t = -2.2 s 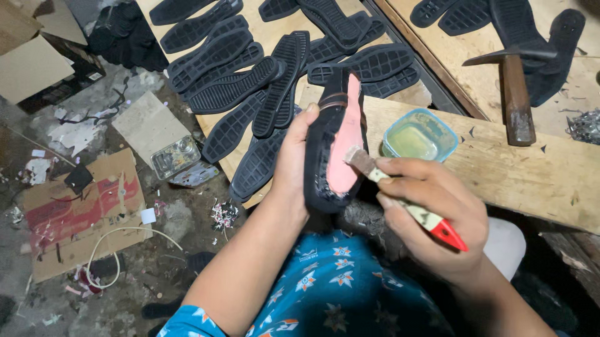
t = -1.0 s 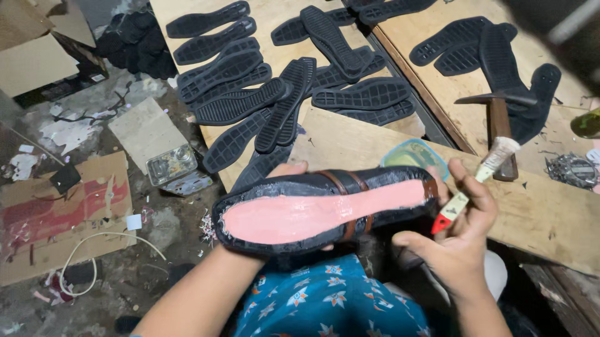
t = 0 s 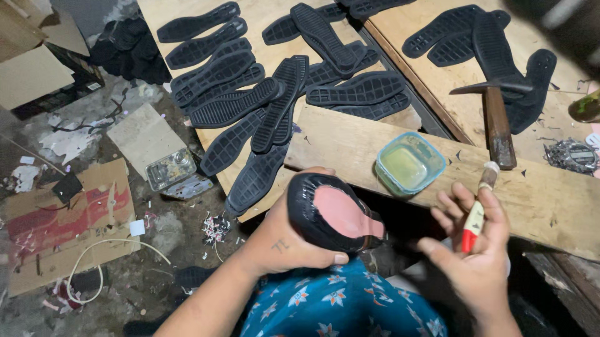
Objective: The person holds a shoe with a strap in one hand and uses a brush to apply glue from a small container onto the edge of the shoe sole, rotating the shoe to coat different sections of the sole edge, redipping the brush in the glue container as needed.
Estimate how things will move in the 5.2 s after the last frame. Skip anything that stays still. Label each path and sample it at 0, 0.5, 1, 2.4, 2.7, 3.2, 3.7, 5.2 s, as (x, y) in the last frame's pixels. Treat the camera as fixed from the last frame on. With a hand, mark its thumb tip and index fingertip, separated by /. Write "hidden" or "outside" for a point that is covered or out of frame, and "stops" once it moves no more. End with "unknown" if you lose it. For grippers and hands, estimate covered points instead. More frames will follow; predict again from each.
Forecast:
glue brush with cream and red handle: (478, 208) (456, 180) (420, 155) (452, 251) (447, 250) (439, 254) (431, 262) (420, 265)
black shoe with brown strap and pink underside: (335, 213) (342, 224) (339, 224) (351, 237) (349, 237) (347, 237) (347, 236) (345, 227)
left hand: (339, 263)/(329, 177) (347, 269)/(346, 190) (344, 265)/(341, 190) (356, 263)/(360, 204) (356, 255)/(359, 203) (354, 255)/(356, 203) (353, 259)/(356, 202) (355, 269)/(348, 195)
right hand: (425, 245)/(482, 189) (441, 185)/(446, 174) (408, 167)/(415, 158) (415, 258)/(418, 240) (410, 256)/(417, 241) (397, 265)/(405, 244) (386, 274)/(392, 258) (376, 271)/(388, 251)

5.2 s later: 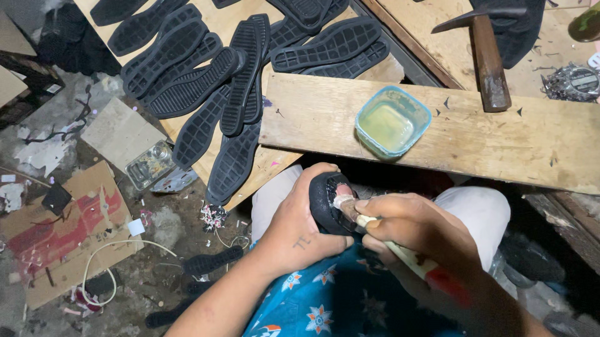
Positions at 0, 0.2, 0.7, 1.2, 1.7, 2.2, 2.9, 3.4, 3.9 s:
glue brush with cream and red handle: (401, 253) (399, 250) (397, 245) (396, 246) (397, 245) (403, 237) (448, 190) (446, 136) (453, 137)
black shoe with brown strap and pink underside: (333, 202) (333, 202) (334, 203) (332, 201) (329, 198) (330, 197) (318, 191) (300, 175) (323, 180)
left hand: (348, 244)/(331, 168) (348, 242)/(331, 168) (349, 242)/(331, 169) (351, 241)/(335, 170) (351, 243)/(334, 168) (350, 240)/(335, 168) (315, 238)/(319, 176) (251, 186)/(266, 158) (267, 181)/(285, 147)
right hand: (367, 248)/(375, 228) (369, 253)/(375, 233) (369, 249)/(374, 226) (368, 248)/(373, 229) (371, 248)/(375, 229) (375, 237)/(378, 219) (418, 198)/(421, 185) (440, 144)/(457, 129) (414, 263)/(379, 190)

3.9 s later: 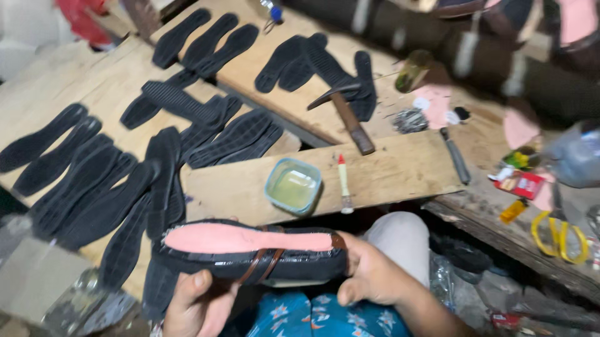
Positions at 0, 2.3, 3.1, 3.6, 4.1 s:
glue brush with cream and red handle: (344, 183) (344, 183) (344, 183) (344, 183) (357, 158)
black shoe with brown strap and pink underside: hidden hidden hidden (279, 287) (241, 291)
right hand: (348, 299)/(309, 243) outside outside (339, 219)/(330, 194) (348, 164)/(359, 155)

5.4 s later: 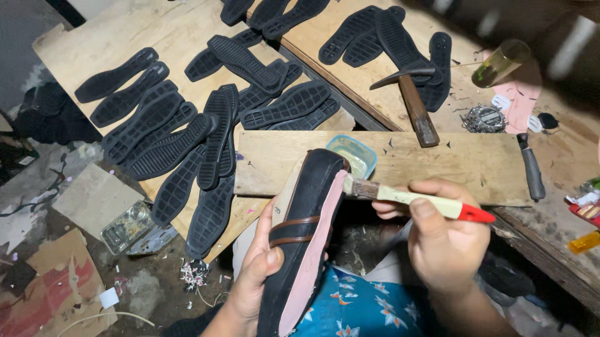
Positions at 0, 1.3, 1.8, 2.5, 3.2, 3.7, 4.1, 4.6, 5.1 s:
glue brush with cream and red handle: (418, 200) (396, 228) (385, 240) (391, 244) (390, 242) (371, 271) (376, 254) (360, 266) (366, 261)
black shoe with brown strap and pink underside: (302, 242) (297, 238) (294, 237) (297, 235) (293, 231) (292, 229) (294, 228) (292, 225) (286, 219)
left hand: (277, 250)/(282, 197) (288, 262)/(270, 192) (286, 259)/(268, 192) (292, 257)/(267, 190) (289, 260)/(261, 188) (285, 248)/(265, 189) (284, 245)/(269, 187) (283, 236)/(262, 190) (292, 241)/(250, 189)
right hand: (419, 203)/(419, 186) (379, 230)/(390, 213) (370, 247)/(379, 228) (377, 251)/(385, 231) (381, 249)/(381, 231) (362, 275)/(372, 252) (364, 261)/(371, 239) (345, 276)/(355, 253) (345, 264)/(353, 241)

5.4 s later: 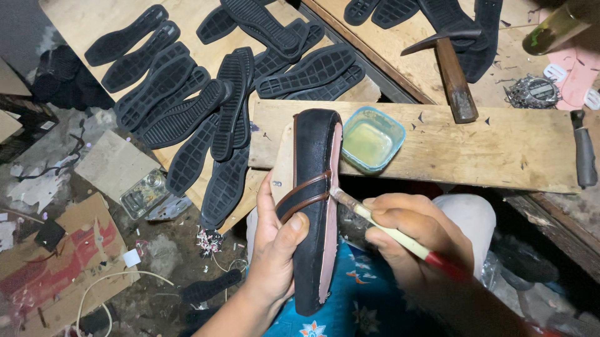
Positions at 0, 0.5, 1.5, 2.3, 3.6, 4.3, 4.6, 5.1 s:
glue brush with cream and red handle: (397, 236) (382, 237) (426, 156) (420, 192) (401, 228) (397, 271) (421, 230) (407, 237)
black shoe with brown strap and pink underside: (309, 204) (302, 200) (290, 199) (318, 189) (315, 191) (309, 187) (316, 193) (317, 193)
left hand: (300, 215)/(281, 167) (303, 214)/(270, 166) (261, 208)/(280, 172) (313, 229)/(279, 160) (311, 228)/(273, 162) (305, 215)/(267, 160) (301, 221)/(274, 162) (306, 221)/(273, 161)
right hand: (372, 239)/(383, 217) (360, 243)/(368, 222) (415, 156)/(413, 155) (407, 197)/(408, 182) (376, 227)/(390, 207) (367, 267)/(382, 245) (379, 227)/(386, 206) (369, 228)/(377, 208)

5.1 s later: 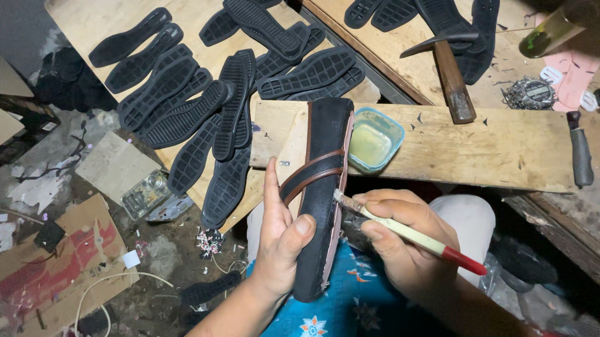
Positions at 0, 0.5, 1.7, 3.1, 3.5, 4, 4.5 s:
glue brush with cream and red handle: (407, 233) (402, 244) (397, 238) (402, 239) (398, 264) (389, 291) (425, 147)
black shoe with brown strap and pink underside: (318, 191) (313, 188) (310, 189) (308, 188) (304, 187) (301, 188) (281, 196)
left hand: (307, 218)/(274, 160) (306, 207)/(271, 160) (305, 196)/(271, 161) (303, 191)/(276, 158) (297, 186)/(272, 158) (297, 186)/(264, 165) (242, 181)/(275, 163)
right hand: (369, 225)/(377, 205) (362, 237)/(370, 217) (359, 231)/(367, 211) (365, 238)/(371, 216) (355, 257)/(360, 233) (346, 281)/(353, 257) (405, 151)/(406, 140)

